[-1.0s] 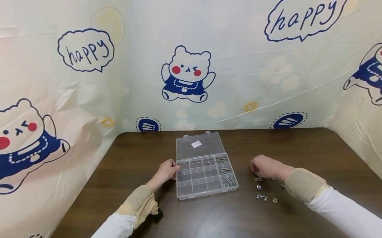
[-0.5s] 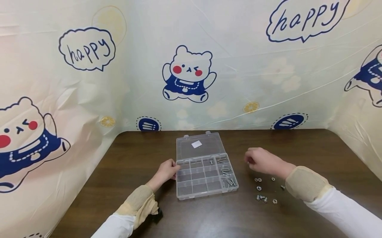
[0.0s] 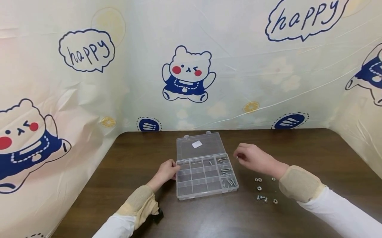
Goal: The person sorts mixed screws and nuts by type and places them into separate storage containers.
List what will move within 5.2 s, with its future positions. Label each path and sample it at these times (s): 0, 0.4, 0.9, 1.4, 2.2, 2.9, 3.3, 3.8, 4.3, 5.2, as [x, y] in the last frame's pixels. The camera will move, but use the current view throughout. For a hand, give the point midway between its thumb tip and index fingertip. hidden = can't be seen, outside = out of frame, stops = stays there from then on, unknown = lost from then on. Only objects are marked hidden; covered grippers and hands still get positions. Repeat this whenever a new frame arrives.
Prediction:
short silver screw: [235, 157] [223, 152] [211, 154] [208, 162] stops
short silver screw: [283, 187] [283, 187] [283, 187] [283, 187] [283, 187] [283, 187] [282, 187] [280, 186] [267, 184] [239, 164]
right hand: [231, 158] [218, 153] [206, 154] [214, 154] [245, 168] [266, 180] [275, 186] [277, 189] [264, 184] [234, 165]

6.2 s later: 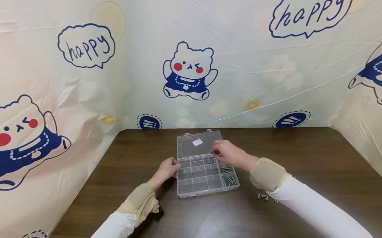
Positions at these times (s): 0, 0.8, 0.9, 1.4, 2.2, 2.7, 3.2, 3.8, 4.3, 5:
short silver screw: [213, 154] [206, 160] stops
short silver screw: [263, 196] [263, 196] [263, 196] [263, 196] [262, 195] [262, 195] [257, 188] [243, 173] [231, 157] [216, 153]
right hand: [207, 156] [220, 163] [224, 165] [236, 178] [253, 193] [256, 197] [252, 190] [239, 174] [226, 160] [211, 155]

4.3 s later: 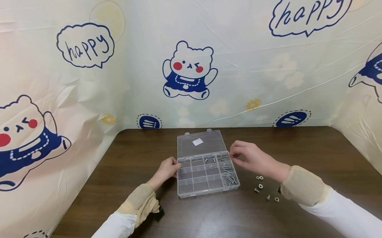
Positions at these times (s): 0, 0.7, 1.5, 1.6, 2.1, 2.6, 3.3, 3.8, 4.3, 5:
short silver screw: [231, 157] [216, 152] [210, 160] [210, 160] hidden hidden hidden hidden hidden hidden
short silver screw: [257, 190] [257, 190] [257, 190] [257, 190] [257, 190] [257, 190] [254, 194] [252, 197] [244, 193] [227, 174]
right hand: [226, 160] [211, 154] [210, 156] [213, 158] [229, 170] [240, 182] [250, 196] [252, 197] [243, 196] [223, 176]

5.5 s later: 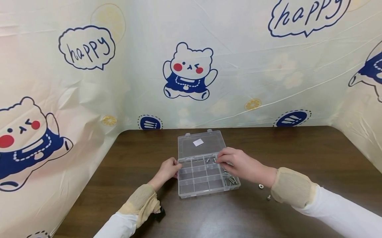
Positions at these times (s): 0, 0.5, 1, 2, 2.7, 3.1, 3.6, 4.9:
short silver screw: [218, 163] [212, 153] [211, 152] hidden hidden hidden hidden hidden
short silver screw: [269, 198] [269, 198] [269, 198] [269, 198] [269, 198] [269, 198] [266, 197] [239, 170]
right hand: [214, 166] [207, 155] [207, 152] [230, 170] [247, 186] [257, 194] [264, 198] [234, 174]

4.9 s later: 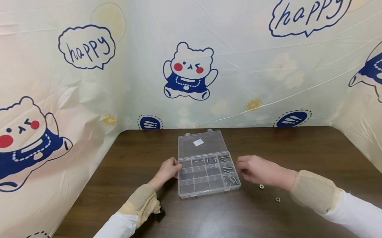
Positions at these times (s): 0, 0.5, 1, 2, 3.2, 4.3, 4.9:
short silver screw: [239, 171] [224, 160] [213, 158] hidden hidden hidden hidden
silver nut: [262, 178] [262, 178] [262, 178] [262, 178] [262, 178] [237, 164] [216, 163]
right hand: [235, 174] [220, 164] [209, 159] [239, 169] [256, 178] [232, 166] [211, 165]

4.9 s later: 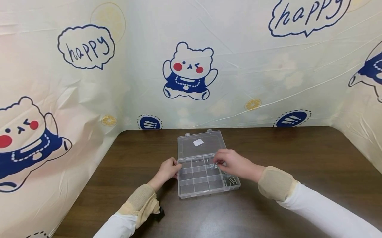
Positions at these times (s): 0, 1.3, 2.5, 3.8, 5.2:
silver nut: [216, 163] [217, 171] stops
silver nut: hidden [252, 175] [247, 172] [215, 165] [209, 170]
right hand: [210, 165] [247, 176] [245, 174] [212, 167] [239, 175]

